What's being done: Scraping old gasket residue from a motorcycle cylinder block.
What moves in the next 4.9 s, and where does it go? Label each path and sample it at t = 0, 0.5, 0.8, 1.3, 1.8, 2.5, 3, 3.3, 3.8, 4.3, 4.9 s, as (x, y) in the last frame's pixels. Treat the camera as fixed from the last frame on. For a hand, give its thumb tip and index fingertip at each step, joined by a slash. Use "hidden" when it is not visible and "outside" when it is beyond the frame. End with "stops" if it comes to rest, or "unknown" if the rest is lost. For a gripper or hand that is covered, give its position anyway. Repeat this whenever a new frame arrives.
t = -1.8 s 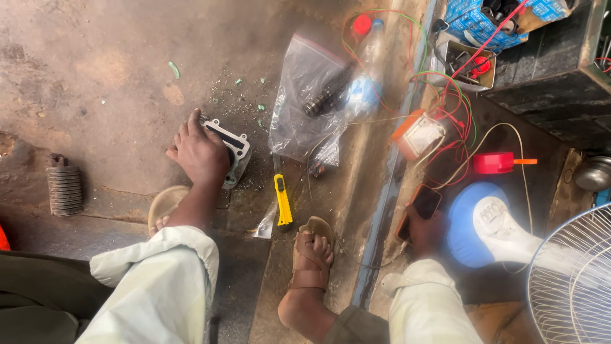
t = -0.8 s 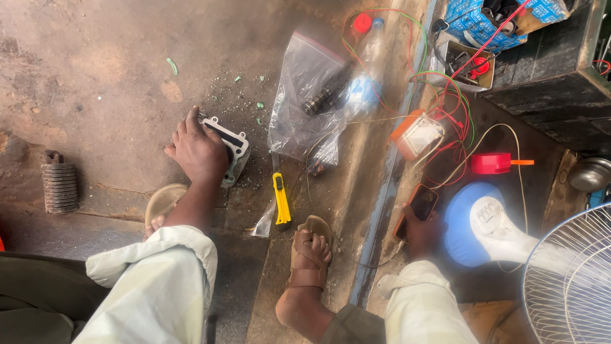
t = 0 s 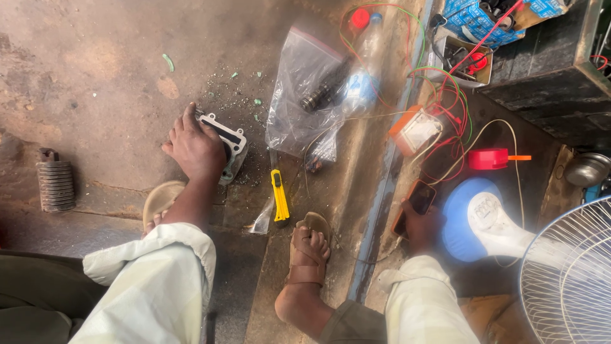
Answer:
yellow utility knife: (279, 194) (279, 194) (279, 194) (280, 198) (282, 194) (275, 185) (286, 169) (284, 177) (270, 182) stops
metal motorcycle cylinder block: (223, 147) (223, 144) (221, 150) (222, 167) (220, 158) (218, 139) stops
left hand: (202, 125)/(190, 104) (203, 120)/(188, 99) (207, 121)/(191, 104) (215, 206)/(219, 127) (215, 167)/(208, 125) (208, 108)/(169, 96) (207, 110)/(172, 100) stops
right hand: (402, 201)/(416, 208) (415, 188)/(453, 201) (285, 182)/(293, 176) (267, 173)/(271, 169) (257, 153)/(264, 159) (250, 150)/(250, 132) (250, 148)/(250, 137) (240, 156)/(240, 149) (240, 153)/(239, 151) (239, 152)/(236, 149) (237, 154)/(236, 156)

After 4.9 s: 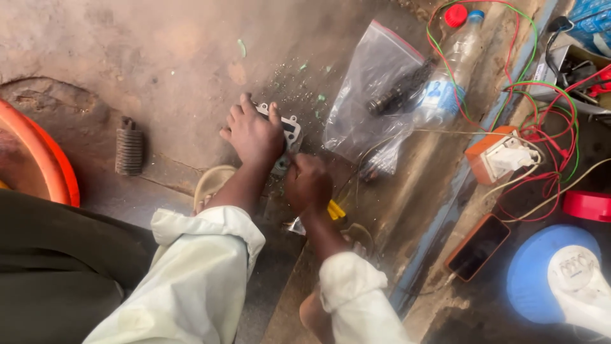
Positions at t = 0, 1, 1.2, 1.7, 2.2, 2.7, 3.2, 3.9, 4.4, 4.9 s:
yellow utility knife: (323, 195) (323, 191) (322, 199) (332, 186) (324, 194) (326, 198) (331, 187) (323, 194) (330, 200) (329, 188)
left hand: (274, 107)/(244, 96) (274, 109)/(244, 96) (273, 108)/(244, 96) (270, 110)/(242, 96) (270, 112)/(242, 97) (270, 112)/(243, 95) (269, 114)/(242, 98) stops
right hand: (293, 158)/(292, 160) (297, 151)/(299, 155) (295, 155)/(297, 157) (304, 143)/(307, 147) (291, 158)/(293, 157) (297, 159)/(298, 158) (304, 145)/(304, 148) (294, 156)/(297, 164) (303, 152)/(305, 162) (300, 152)/(302, 155)

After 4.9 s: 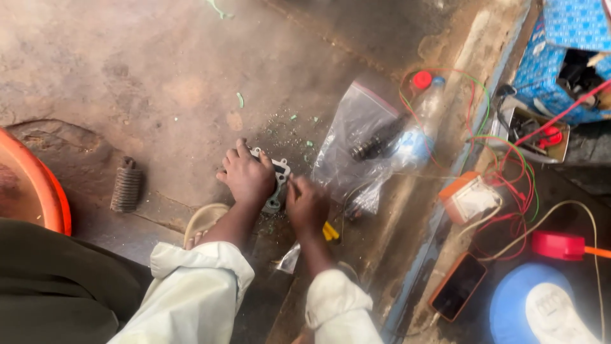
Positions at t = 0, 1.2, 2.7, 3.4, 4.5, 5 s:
metal motorcycle cylinder block: (269, 181) (270, 178) (270, 177) (273, 175) (282, 181) (272, 178)
left hand: (262, 155)/(238, 141) (264, 153)/(241, 139) (265, 151)/(240, 137) (267, 151)/(242, 137) (277, 157)/(254, 143) (267, 154)/(242, 139)
right hand: (291, 185)/(292, 188) (286, 191)/(285, 187) (288, 188)/(291, 195) (287, 191)/(289, 193) (302, 184)/(304, 181) (291, 183)/(293, 187)

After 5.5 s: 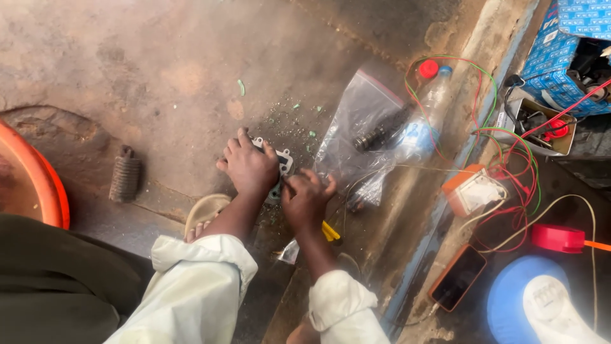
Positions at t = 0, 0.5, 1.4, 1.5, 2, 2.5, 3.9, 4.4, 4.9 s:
yellow utility knife: (319, 220) (319, 209) (322, 211) (323, 211) (320, 215) (317, 216) (302, 200) (305, 203) (305, 204)

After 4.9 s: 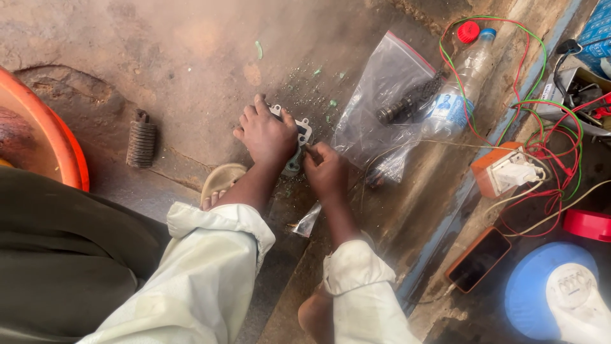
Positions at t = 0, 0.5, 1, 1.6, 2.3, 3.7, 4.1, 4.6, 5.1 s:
yellow utility knife: (324, 182) (324, 183) (324, 198) (324, 199) (324, 202) (323, 186) (348, 183) (348, 187) (344, 187)
right hand: (307, 151)/(310, 155) (305, 155)/(306, 155) (306, 154)/(305, 152) (307, 151)/(308, 149) (306, 154)/(308, 151) (305, 157)/(309, 151) (319, 143)/(320, 150) (316, 148)/(321, 150) (308, 149)/(313, 151)

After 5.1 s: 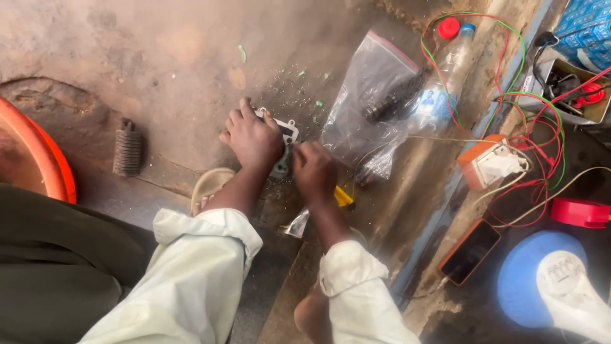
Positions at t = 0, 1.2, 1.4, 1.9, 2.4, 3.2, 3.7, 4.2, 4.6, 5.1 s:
yellow utility knife: (331, 185) (337, 180) (341, 177) (342, 175) (341, 174) (341, 172) (339, 175) stops

